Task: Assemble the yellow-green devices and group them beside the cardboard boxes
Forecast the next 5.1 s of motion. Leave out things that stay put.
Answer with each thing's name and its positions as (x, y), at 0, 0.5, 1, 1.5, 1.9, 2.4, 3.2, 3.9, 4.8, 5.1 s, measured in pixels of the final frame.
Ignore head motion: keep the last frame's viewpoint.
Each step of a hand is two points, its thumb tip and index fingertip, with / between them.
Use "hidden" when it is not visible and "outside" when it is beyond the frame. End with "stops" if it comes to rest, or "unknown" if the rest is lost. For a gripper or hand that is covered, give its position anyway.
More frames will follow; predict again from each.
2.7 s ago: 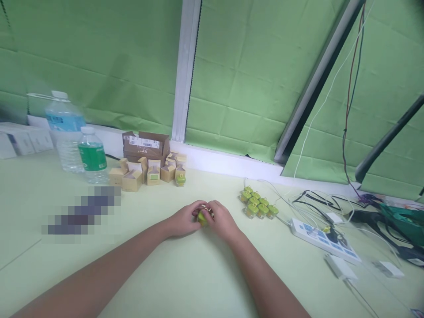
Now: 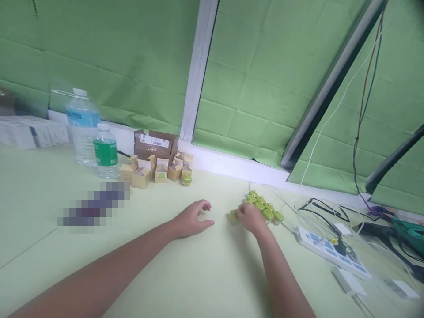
yellow-green device housing: (233, 216) (206, 213) (225, 208) (215, 209) (212, 211) (212, 212) (208, 215) (203, 206) stops
white insert with cord: hidden hidden (221, 210) (211, 214) (210, 218) hidden hidden (217, 207) stops
clear plastic cap: hidden (201, 214) (192, 199) (185, 202) stops
left hand: (212, 222)/(210, 212) (211, 224)/(214, 212) (198, 204)/(196, 196) (202, 214)/(214, 199) (202, 220)/(218, 206) (203, 221)/(220, 208) (205, 223)/(218, 210) (206, 212)/(208, 202) (212, 214)/(212, 205) (212, 213)/(211, 203)
right hand: (238, 211)/(238, 215) (211, 211)/(208, 211) (227, 200)/(225, 203) (211, 212)/(211, 205) (206, 216)/(206, 211) (207, 218)/(208, 215) unknown

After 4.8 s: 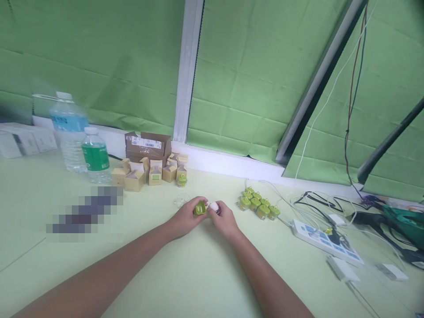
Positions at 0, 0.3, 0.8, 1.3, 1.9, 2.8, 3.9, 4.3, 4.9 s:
white insert with cord: (214, 207) (213, 207) (213, 207) (213, 207) (213, 208) (212, 209) (204, 210) hidden hidden
left hand: (208, 213)/(208, 205) (208, 213)/(207, 203) (209, 213)/(207, 203) (207, 215)/(208, 205) (205, 219)/(210, 208) (206, 219)/(211, 209) (200, 195)/(206, 200) (202, 198)/(207, 202) (200, 199)/(202, 198)
right hand: (209, 209)/(211, 210) (210, 209)/(211, 211) (210, 211)/(211, 212) (210, 211)/(211, 212) (211, 211)/(212, 212) (211, 214)/(212, 214) (205, 210)/(202, 212) (207, 211)/(203, 214) (211, 205)/(209, 207)

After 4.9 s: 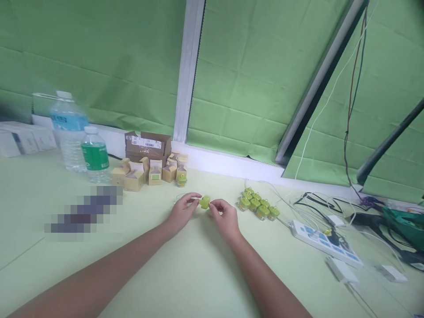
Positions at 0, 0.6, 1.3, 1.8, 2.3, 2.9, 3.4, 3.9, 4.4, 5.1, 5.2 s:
yellow-green device housing: (205, 203) (203, 205) (205, 209) (209, 213) (202, 217) (204, 219) stops
left hand: (200, 200)/(202, 198) (198, 209)/(206, 206) (201, 213)/(206, 212) (202, 209)/(201, 212) (202, 204)/(197, 206) (203, 210)/(207, 205) (205, 213)/(206, 208) (205, 216)/(193, 221) (204, 213)/(208, 208) stops
right hand: (211, 205)/(209, 208) (209, 206)/(205, 206) (206, 219)/(202, 203) (205, 220)/(203, 210) (200, 225)/(205, 221) (208, 209)/(206, 210) (209, 210)/(210, 213) (210, 209)/(211, 210) (207, 209)/(209, 211) (203, 209)/(207, 210) (203, 209)/(206, 211)

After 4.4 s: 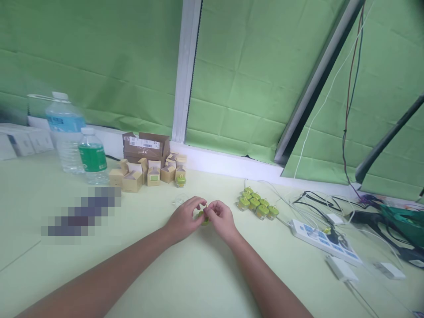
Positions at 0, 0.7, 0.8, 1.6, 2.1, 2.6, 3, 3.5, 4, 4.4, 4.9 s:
left hand: (203, 213)/(207, 208) (201, 214)/(207, 210) (202, 214)/(207, 210) (201, 208)/(204, 201) (204, 208)/(203, 203) (207, 208)/(205, 205) (207, 209)/(205, 206) (207, 210)/(207, 208) (197, 203)/(198, 203) (204, 224)/(207, 211) (201, 220)/(206, 213)
right hand: (206, 210)/(208, 211) (202, 209)/(206, 211) (202, 209)/(206, 211) (213, 203)/(215, 206) (207, 209)/(213, 208) (209, 211)/(212, 209) (209, 211)/(212, 209) (212, 211)/(215, 208) (220, 200)/(218, 203) (214, 205)/(212, 204) (209, 218)/(204, 220)

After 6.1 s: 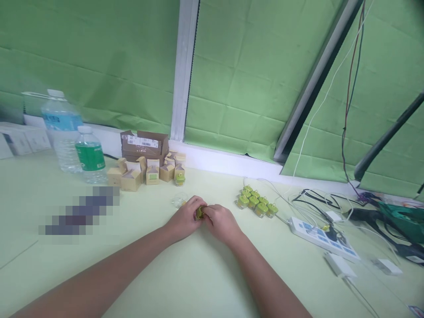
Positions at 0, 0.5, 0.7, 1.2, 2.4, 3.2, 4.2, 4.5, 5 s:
yellow-green device housing: (199, 213) (199, 213) (200, 212) (200, 213) (204, 211) (203, 210) (198, 204) stops
white insert with cord: hidden hidden hidden hidden hidden hidden (213, 203) (206, 204) (204, 204)
left hand: (200, 217)/(208, 211) (201, 216)/(209, 211) (201, 216)/(209, 211) (201, 218)/(209, 213) (202, 203)/(201, 212) (201, 199)/(202, 209) (199, 198)/(199, 204) (197, 197)/(196, 204) (196, 196)/(194, 204)
right hand: (210, 216)/(203, 219) (208, 214)/(203, 217) (207, 215)/(201, 216) (208, 214)/(203, 217) (202, 211)/(202, 209) (206, 210)/(202, 208) (210, 205)/(214, 202) (205, 206)/(210, 204) (203, 206)/(208, 203)

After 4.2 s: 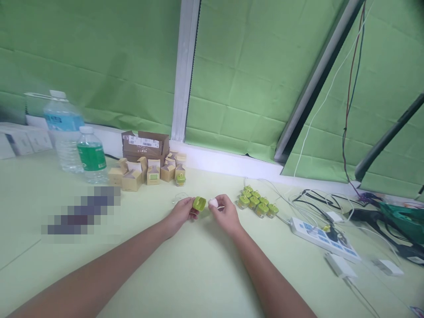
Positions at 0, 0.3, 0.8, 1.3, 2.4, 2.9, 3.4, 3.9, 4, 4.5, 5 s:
white insert with cord: (213, 203) (207, 204) (204, 204) stops
right hand: (211, 205)/(214, 202) (205, 206)/(211, 204) (204, 206)/(208, 203) (201, 209)/(206, 207) (203, 207)/(207, 204) (203, 206)/(202, 205) (203, 208)/(200, 207) (202, 208)/(205, 205) (203, 208)/(206, 204) (202, 209)/(207, 201) (203, 207)/(208, 200)

